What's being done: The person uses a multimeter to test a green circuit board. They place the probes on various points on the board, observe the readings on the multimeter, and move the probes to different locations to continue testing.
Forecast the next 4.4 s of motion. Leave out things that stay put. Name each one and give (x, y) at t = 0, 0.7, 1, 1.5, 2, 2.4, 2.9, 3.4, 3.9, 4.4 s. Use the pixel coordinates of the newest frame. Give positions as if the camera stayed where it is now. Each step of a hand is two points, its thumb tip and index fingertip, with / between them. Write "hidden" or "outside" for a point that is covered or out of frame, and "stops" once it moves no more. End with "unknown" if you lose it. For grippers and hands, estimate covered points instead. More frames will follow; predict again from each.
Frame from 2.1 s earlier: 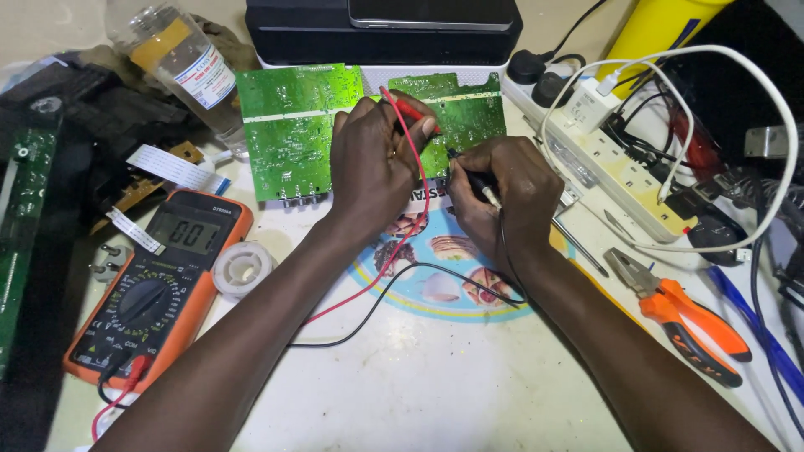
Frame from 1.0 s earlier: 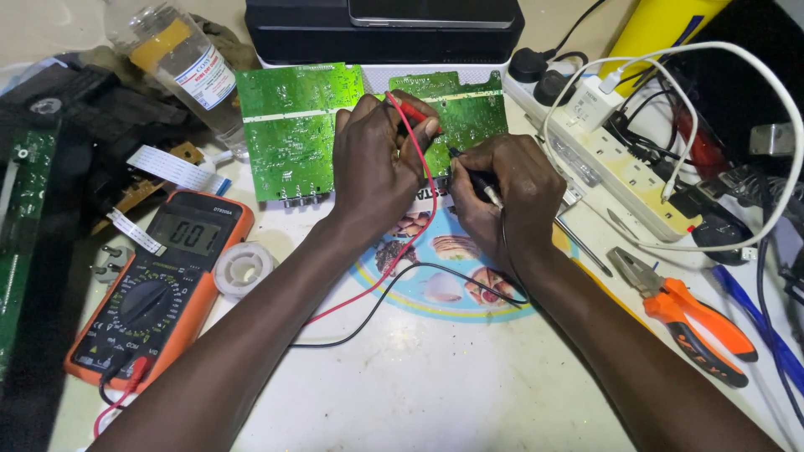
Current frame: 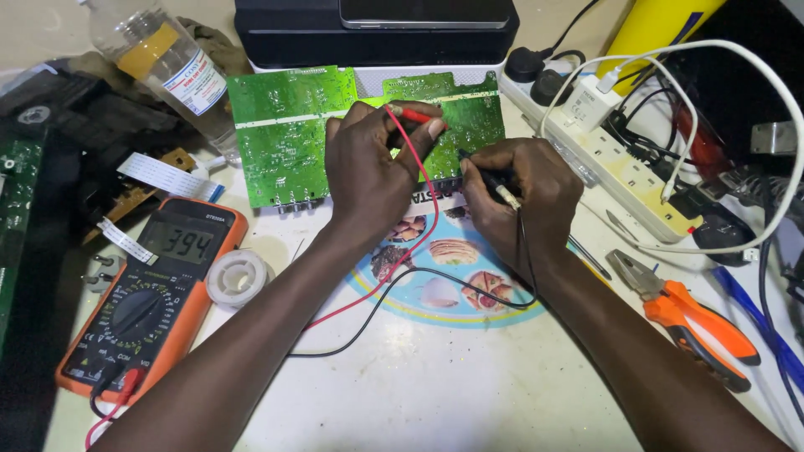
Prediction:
red multimeter probe: (415, 116) (414, 117) (414, 118) (415, 118) (416, 120) (432, 112) (432, 114) (434, 116) (433, 115) (443, 107)
black multimeter probe: (491, 181) (490, 183) (490, 182) (490, 184) (505, 184) (504, 182) (502, 182) (502, 182) (501, 182) (514, 178)
left hand: (433, 121)/(437, 117) (439, 123)/(442, 120) (438, 124)/(442, 123) (432, 126)/(435, 126) (444, 124)/(443, 118) (457, 119)/(460, 116) (456, 118)/(461, 116) (452, 123)/(457, 122) (454, 122)/(460, 122) (464, 111)/(470, 111)
right hand: (467, 160)/(478, 162) (467, 157)/(475, 164) (468, 158)/(476, 162) (465, 157)/(474, 164) (483, 163)/(491, 165) (485, 159)/(491, 159) (482, 159)/(489, 164) (482, 158)/(487, 164) (482, 158)/(489, 162) (496, 152)/(505, 157)

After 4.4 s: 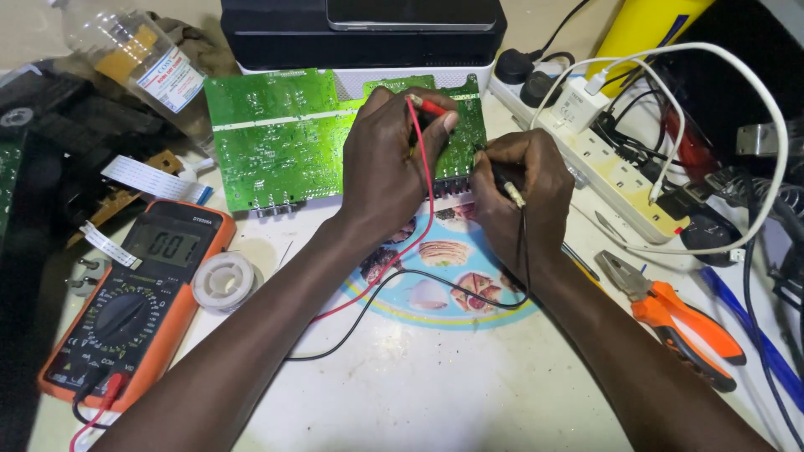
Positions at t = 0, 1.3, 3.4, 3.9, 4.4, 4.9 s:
red multimeter probe: (431, 107) (427, 108) hidden hidden hidden (417, 91)
black multimeter probe: (502, 178) (491, 181) (486, 184) (487, 180) (486, 180) (507, 182)
clear plastic bottle with label: (151, 68) (151, 68) hidden hidden outside outside
right hand: (484, 153)/(494, 157) (471, 158)/(478, 163) (472, 164)/(475, 167) (474, 163)/(476, 166) (473, 165)/(477, 168) (488, 164)/(500, 164)

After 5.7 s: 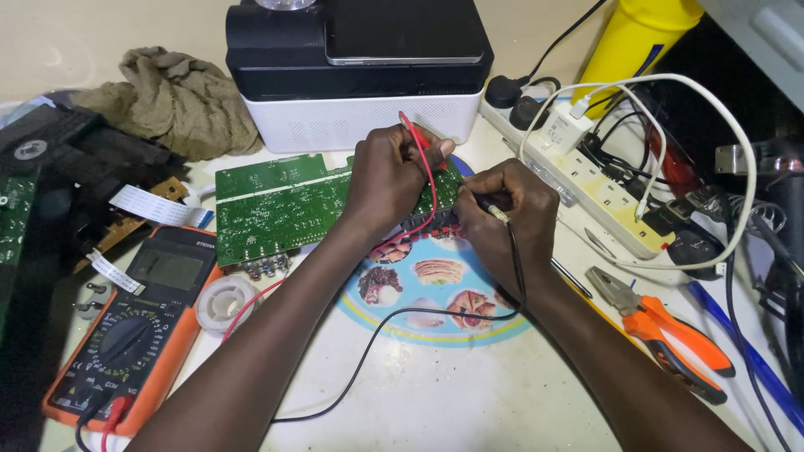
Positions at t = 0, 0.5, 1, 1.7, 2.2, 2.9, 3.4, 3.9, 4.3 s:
red multimeter probe: (421, 138) (418, 137) (417, 137) (417, 138) (358, 114) (286, 71) (285, 81) (288, 81) (290, 72)
black multimeter probe: (487, 205) (488, 200) (488, 200) (488, 198) (502, 185) (511, 197) stops
large green circuit board: (337, 203) (337, 203) (337, 203) (337, 203) (337, 203) (326, 192) (332, 186) (331, 185) (338, 173)
left hand: (452, 146)/(446, 150) (449, 142)/(446, 149) (449, 141)/(447, 149) (446, 140)/(447, 151) (384, 104)/(390, 126) (296, 72)/(294, 107) (297, 77)/(303, 118) (300, 76)/(296, 115) (301, 67)/(304, 111)
right hand: (467, 188)/(472, 193) (467, 189)/(474, 192) (466, 188)/(472, 189) (465, 188)/(472, 190) (489, 159)/(489, 161) (460, 224)/(477, 167) (462, 222)/(478, 172) (462, 221)/(474, 173) (465, 217)/(481, 177)

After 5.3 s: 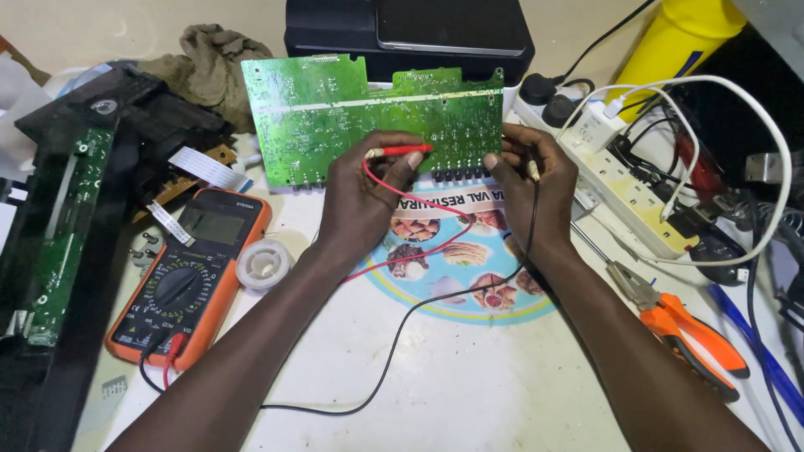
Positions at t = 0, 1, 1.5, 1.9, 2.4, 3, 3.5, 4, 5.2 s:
black multimeter probe: (529, 162) (464, 187) (465, 182) (464, 181) (464, 179) (464, 180) (478, 183) stops
left hand: (416, 158)/(421, 140) (408, 145)/(416, 130) (408, 144)/(418, 127) (408, 149)/(420, 135) (408, 147)/(421, 135) (409, 146)/(422, 135) (424, 144)/(430, 131) stops
right hand: (491, 157)/(507, 128) (442, 172)/(451, 171) (445, 170)/(449, 171) (445, 170)/(449, 170) (445, 169)/(450, 170) (444, 168)/(448, 169) (456, 165)/(466, 165) stops

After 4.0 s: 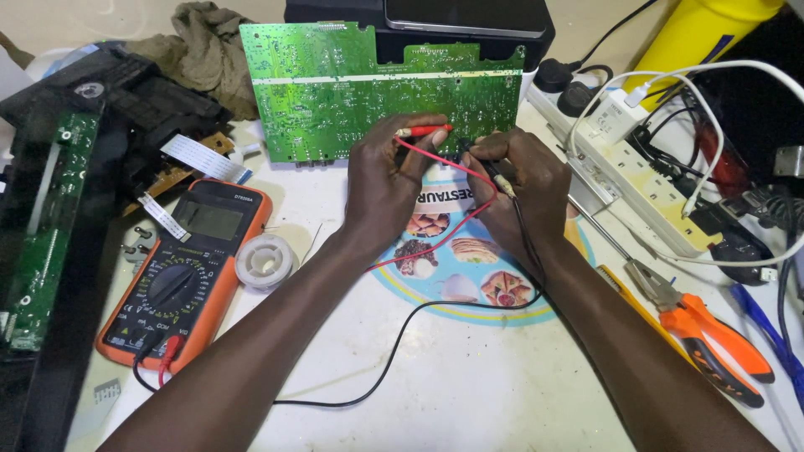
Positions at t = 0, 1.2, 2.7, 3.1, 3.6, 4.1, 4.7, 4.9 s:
right hand: (462, 153)/(475, 152) (468, 152)/(477, 151) (469, 149)/(476, 150) (471, 149)/(477, 149) (470, 148)/(478, 151) (482, 150)/(490, 152) stops

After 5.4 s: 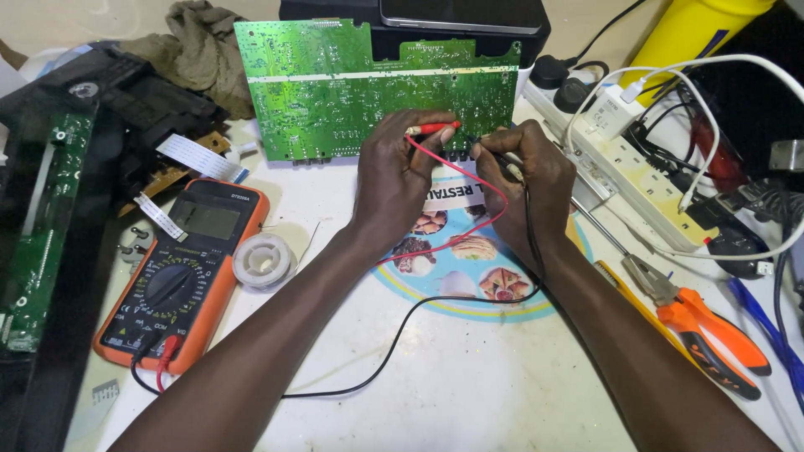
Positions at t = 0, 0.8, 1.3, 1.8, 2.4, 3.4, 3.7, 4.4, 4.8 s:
red multimeter probe: (432, 128) (432, 128) (432, 128) (432, 129) (445, 131) (450, 122) (452, 124) (452, 122) (463, 127)
black multimeter probe: (505, 162) (504, 161) (504, 161) (504, 161) (528, 160) (528, 156) (528, 156) (528, 154) (539, 157)
left hand: (446, 127)/(455, 116) (444, 127)/(456, 114) (442, 127)/(455, 113) (444, 130)/(454, 115) (461, 131)/(468, 115) (462, 122)/(472, 116) (465, 124)/(475, 114) (466, 124)/(474, 116) (478, 128)/(485, 113)
right hand: (477, 143)/(486, 146) (477, 143)/(488, 146) (477, 143)/(488, 146) (478, 143)/(486, 146) (504, 142)/(513, 144) (505, 139)/(515, 142) (503, 139)/(514, 140) (503, 139)/(515, 141) (517, 141)/(528, 140)

